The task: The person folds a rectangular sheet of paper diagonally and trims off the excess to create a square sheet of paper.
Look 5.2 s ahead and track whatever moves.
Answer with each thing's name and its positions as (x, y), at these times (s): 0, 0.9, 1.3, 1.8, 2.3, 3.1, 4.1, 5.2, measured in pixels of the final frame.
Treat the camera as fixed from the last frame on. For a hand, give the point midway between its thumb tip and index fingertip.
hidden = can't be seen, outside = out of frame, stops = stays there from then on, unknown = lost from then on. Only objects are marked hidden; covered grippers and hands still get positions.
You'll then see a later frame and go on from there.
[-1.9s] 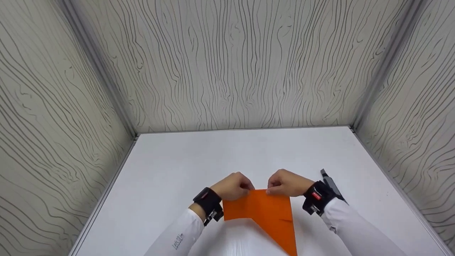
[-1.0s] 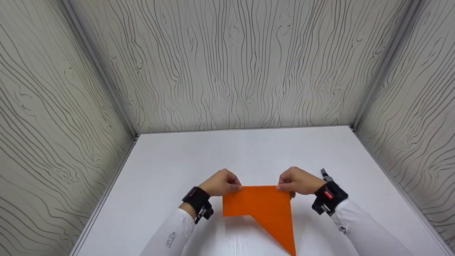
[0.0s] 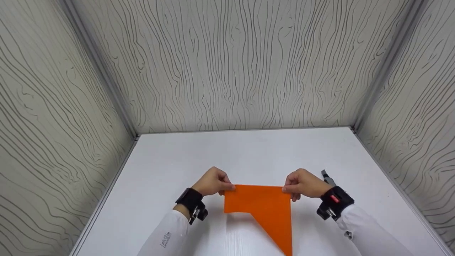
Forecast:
orange folded paper sheet: (264, 206) (263, 208) (261, 208) (261, 201) (259, 198) (258, 202) stops
left hand: (237, 195) (239, 188) (236, 186) (240, 179) (257, 200) (265, 224) stops
right hand: (289, 198) (280, 204) (280, 205) (280, 202) (281, 199) (279, 211) (275, 208) (269, 213)

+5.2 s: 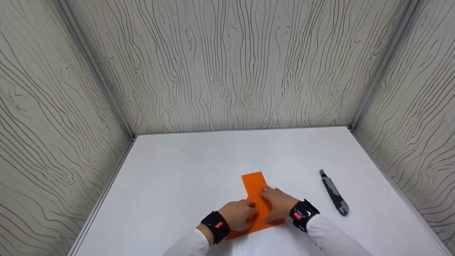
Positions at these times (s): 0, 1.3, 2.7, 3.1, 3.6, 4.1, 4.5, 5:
orange folded paper sheet: (258, 203) (254, 197) (245, 191) stops
black and gray utility knife: (333, 191) (333, 191) (285, 217) (288, 212) (289, 207) (291, 208) (289, 209) (288, 213)
left hand: (261, 226) (258, 224) (256, 215) (256, 216) (254, 219) (257, 213) (262, 217) (263, 217)
right hand: (267, 213) (331, 194) (287, 225) (286, 219) (288, 214) (290, 215) (289, 217) (287, 222)

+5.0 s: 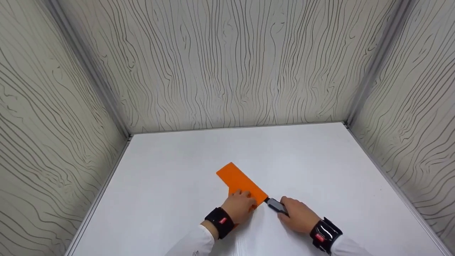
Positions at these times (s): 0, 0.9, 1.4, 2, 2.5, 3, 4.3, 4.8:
black and gray utility knife: (284, 210) (287, 208) (289, 206) (291, 204) (291, 202) (289, 204) (286, 206) (285, 210)
left hand: (260, 214) (260, 212) (262, 211) (263, 212) (262, 212) (261, 215) (259, 209) (254, 204)
right hand: (284, 218) (288, 216) (290, 212) (291, 211) (292, 209) (290, 210) (286, 212) (285, 217)

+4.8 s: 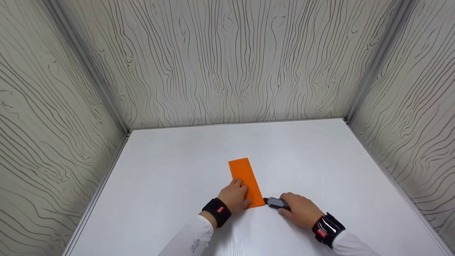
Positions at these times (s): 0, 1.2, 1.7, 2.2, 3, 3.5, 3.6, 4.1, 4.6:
black and gray utility knife: (285, 206) (288, 205) (286, 203) (286, 202) (285, 199) stops
right hand: (284, 213) (288, 214) (287, 211) (286, 209) (285, 205) stops

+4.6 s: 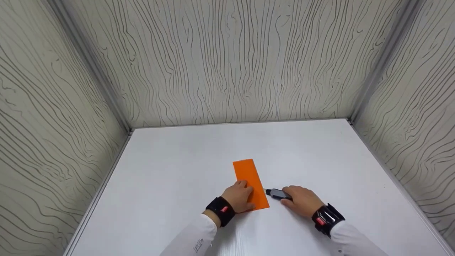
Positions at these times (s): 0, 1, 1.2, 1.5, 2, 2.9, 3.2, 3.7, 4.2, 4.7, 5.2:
orange folded paper sheet: (251, 187) (251, 187) (251, 187) (251, 187) (251, 187) (251, 187) (251, 187) (251, 189) (250, 196) stops
black and gray utility knife: (287, 196) (284, 194) (285, 194) (284, 193) (284, 193) (282, 190) (282, 189) (281, 189) (283, 196) stops
right hand: (287, 204) (285, 202) (286, 202) (285, 201) (284, 200) (281, 196) (282, 195) (281, 195) (282, 203) stops

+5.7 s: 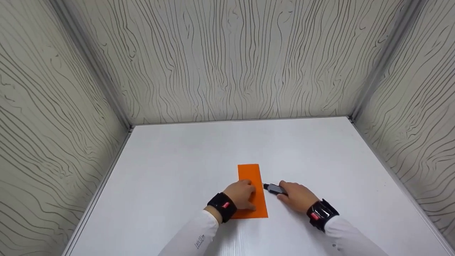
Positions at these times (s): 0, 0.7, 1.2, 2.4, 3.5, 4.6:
black and gray utility knife: (283, 192) (282, 189) (281, 187) (281, 184) (280, 181) (278, 177)
right hand: (283, 199) (283, 197) (282, 195) (281, 191) (280, 188) (279, 184)

